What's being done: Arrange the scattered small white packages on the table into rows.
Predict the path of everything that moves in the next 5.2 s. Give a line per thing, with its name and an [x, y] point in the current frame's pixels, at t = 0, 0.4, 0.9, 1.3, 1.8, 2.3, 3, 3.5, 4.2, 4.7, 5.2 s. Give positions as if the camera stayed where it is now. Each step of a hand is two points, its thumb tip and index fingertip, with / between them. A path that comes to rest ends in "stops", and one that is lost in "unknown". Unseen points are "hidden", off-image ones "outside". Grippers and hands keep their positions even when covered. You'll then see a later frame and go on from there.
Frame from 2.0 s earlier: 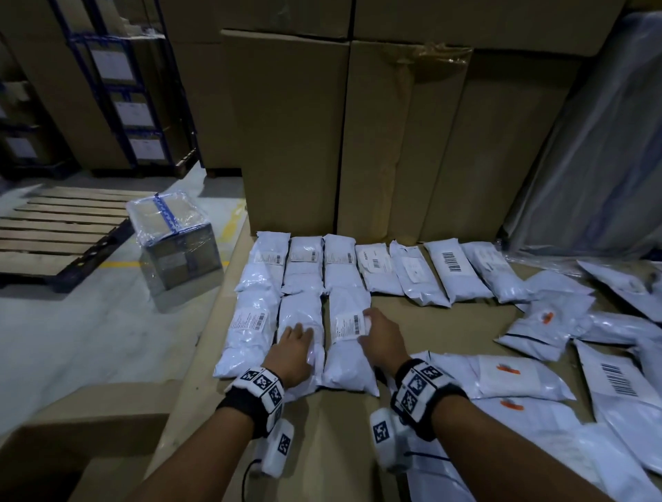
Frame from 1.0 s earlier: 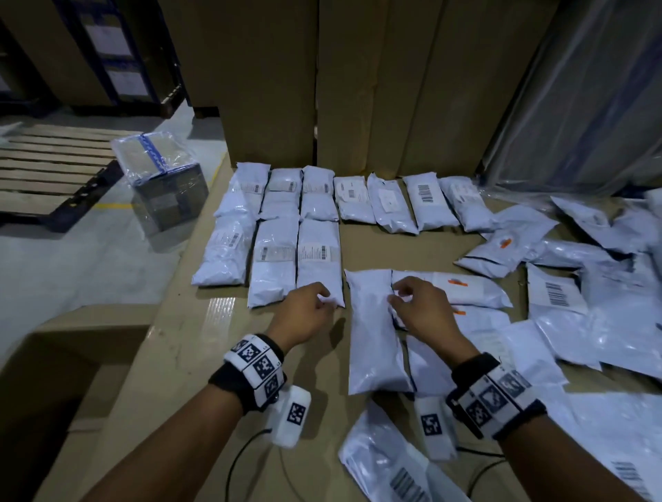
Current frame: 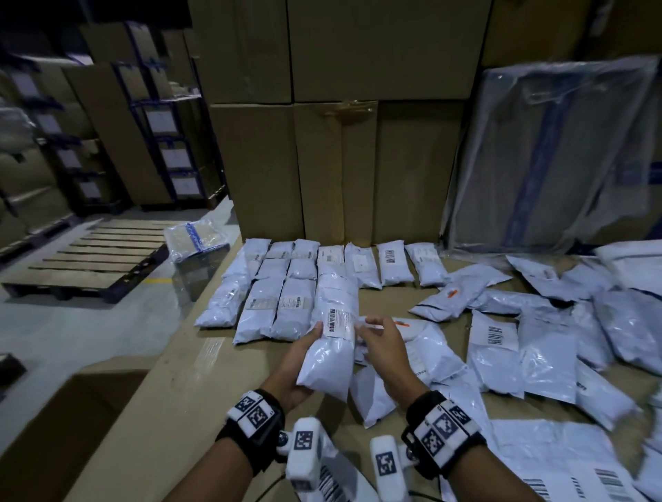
long white package with small barcode label: [332, 336] [345, 326] [332, 317] [331, 307] [327, 309] [327, 307] stops
white package with orange mark and black stripe: [448, 298] [448, 298] [448, 298] [448, 298] [448, 298] [448, 298] [448, 298] [448, 298] [467, 294] [452, 297] [382, 289]
left hand: [321, 324]/[342, 337] [333, 307]/[335, 310] [327, 304]/[322, 294] [306, 313]/[308, 298] [307, 316]/[306, 299] [313, 310]/[319, 288] [343, 319]/[345, 306] [427, 297]/[426, 287] [466, 300]/[455, 282] [416, 316]/[406, 300] [355, 313]/[356, 314]
right hand: [356, 324]/[361, 322] [346, 308]/[362, 305] [345, 305]/[349, 291] [339, 294]/[341, 281] [327, 309]/[332, 291] [328, 307]/[335, 291] [381, 324]/[389, 301] [470, 320]/[469, 312] [491, 333]/[492, 326] [461, 297]/[475, 274] [387, 290]/[392, 269]

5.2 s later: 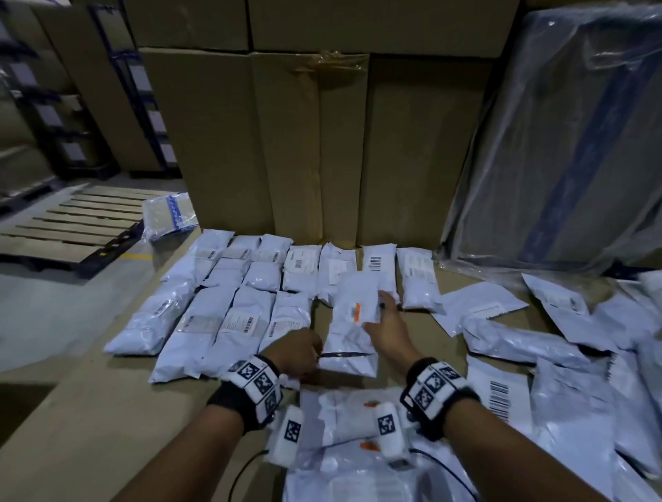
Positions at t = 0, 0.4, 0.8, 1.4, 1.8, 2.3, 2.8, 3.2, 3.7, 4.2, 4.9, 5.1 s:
white package with orange mark and black stripe: [353, 323] [326, 346] [330, 346] [326, 343] [324, 342] stops
flat white package with large barcode: [478, 304] [478, 304] [478, 304] [478, 304] [478, 304] [495, 296] [513, 273] [486, 286] [461, 290] [459, 297] [461, 286] [461, 286]
small white package with printed label: [567, 309] [567, 309] [567, 309] [567, 309] [567, 309] [567, 309] [567, 309] [567, 309] [567, 309] [567, 309] [577, 264] [564, 255]
left hand: [311, 358]/[314, 356] [321, 360]/[321, 325] [327, 360]/[321, 327] [428, 323]/[424, 307] [485, 300]/[478, 292] [493, 307]/[485, 304] [500, 275]/[508, 272] [467, 272]/[463, 265] [444, 294]/[434, 275] [450, 297]/[445, 287] [548, 263]/[543, 275] [583, 248]/[579, 264]
right hand: [360, 325]/[371, 294] [333, 350]/[342, 321] [338, 355]/[343, 325] [478, 345]/[484, 320] [521, 327]/[515, 323] [524, 326]/[535, 333] [519, 296]/[519, 288] [495, 288]/[504, 271] [474, 295]/[475, 281] [504, 287]/[500, 276] [607, 299]/[592, 292] [613, 306]/[594, 290]

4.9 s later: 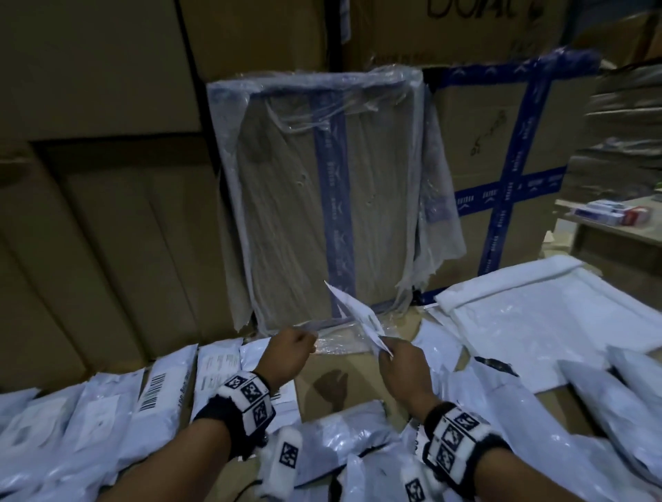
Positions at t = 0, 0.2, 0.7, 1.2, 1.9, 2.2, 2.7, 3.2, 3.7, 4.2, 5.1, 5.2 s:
small white package with printed label: [360, 316] [311, 328] outside outside [339, 376] [319, 359] [316, 366] [324, 362] stops
left hand: [315, 333]/[315, 349] [307, 323]/[315, 340] outside outside [315, 346]/[308, 341] [305, 367]/[304, 338] [317, 384]/[314, 393] [321, 384]/[315, 370] outside outside unknown
right hand: [386, 351]/[374, 346] [357, 382]/[340, 365] outside outside [358, 356]/[349, 316] [335, 342]/[328, 310] [343, 375]/[330, 365] [363, 373]/[353, 351] outside outside outside outside

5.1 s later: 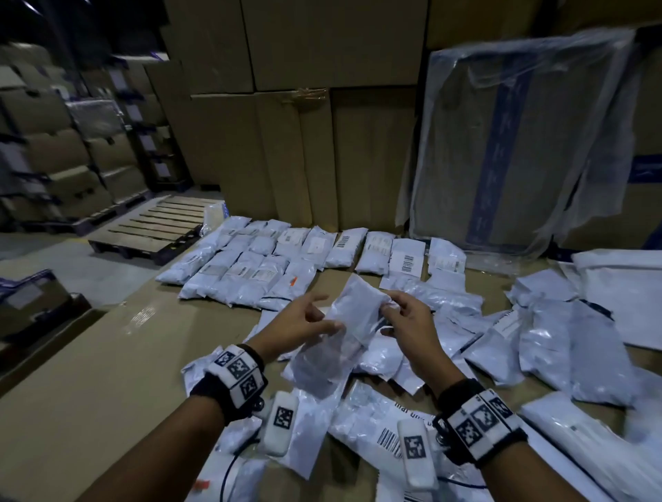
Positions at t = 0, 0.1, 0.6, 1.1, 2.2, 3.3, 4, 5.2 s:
white package with large text label: [339, 334] [343, 338] [341, 319] [303, 308] [319, 286] stops
white package with orange mark: [303, 319] [303, 319] [303, 319] [303, 319] [303, 319] [297, 335] [321, 301] [369, 320]
left hand: [346, 326]/[337, 303] [351, 324]/[351, 317] [328, 277]/[336, 293] [299, 281]/[295, 290] [314, 290]/[317, 281] [278, 350]/[288, 340] [306, 328]/[306, 287] [342, 311]/[351, 292]
right hand: [383, 302]/[372, 298] [390, 299]/[378, 294] [357, 286]/[349, 289] [319, 286]/[328, 282] [326, 284]/[326, 278] [312, 363]/[316, 345] [346, 330]/[349, 320] [378, 302]/[380, 292]

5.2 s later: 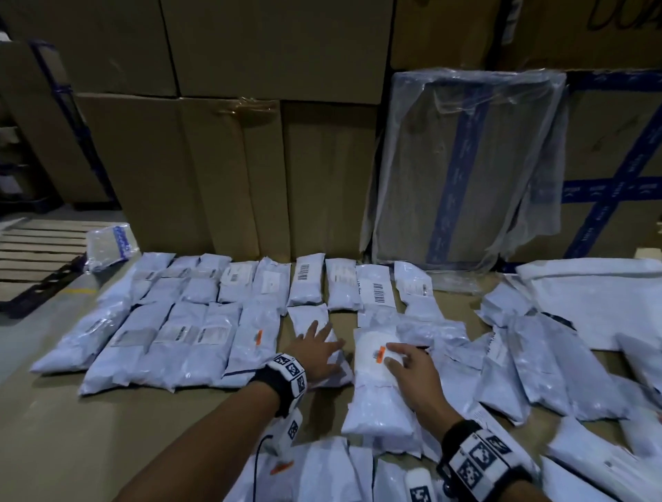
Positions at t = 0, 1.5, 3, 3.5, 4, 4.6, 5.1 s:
white package with orange mark: [380, 381] [336, 350] [336, 344] stops
narrow white package with orange mark: [424, 330] [424, 330] [465, 364] [498, 344] [476, 351] [469, 374] [442, 398]
left hand: [337, 371]/[339, 342] [358, 360]/[357, 346] [457, 386]/[449, 372] [491, 365]/[489, 363] [454, 314]/[461, 334] [444, 304]/[445, 324] [409, 349]/[408, 356]
right hand: [388, 359]/[388, 345] [405, 354]/[402, 348] [484, 379]/[464, 356] [490, 332]/[501, 336] [492, 349]/[496, 312] [470, 336]/[468, 313] [437, 379]/[440, 351]

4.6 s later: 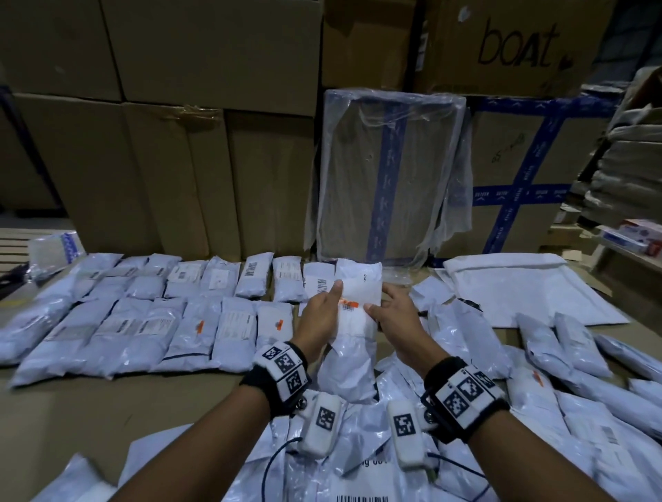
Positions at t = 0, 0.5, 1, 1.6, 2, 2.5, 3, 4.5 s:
narrow white package with orange mark: [352, 329] [341, 354] [323, 310] [322, 313] [321, 320] [320, 330] [320, 330] [328, 328]
white pouch with large barcode: hidden hidden [326, 367] [326, 367] [323, 392] [325, 407] [346, 412] [372, 315]
left hand: [343, 279]/[350, 298] [327, 325]/[329, 332] [309, 319]/[308, 308] [316, 336]/[311, 329] [319, 342]/[311, 335] [317, 391]/[313, 379] [338, 393]/[340, 371] [327, 341]/[323, 339]
right hand: [365, 305]/[365, 287] [351, 349]/[355, 326] [330, 316]/[330, 303] [331, 333]/[332, 336] [347, 376]/[361, 361] [368, 379]/[364, 371] [376, 393]/[383, 377] [364, 329]/[360, 316]

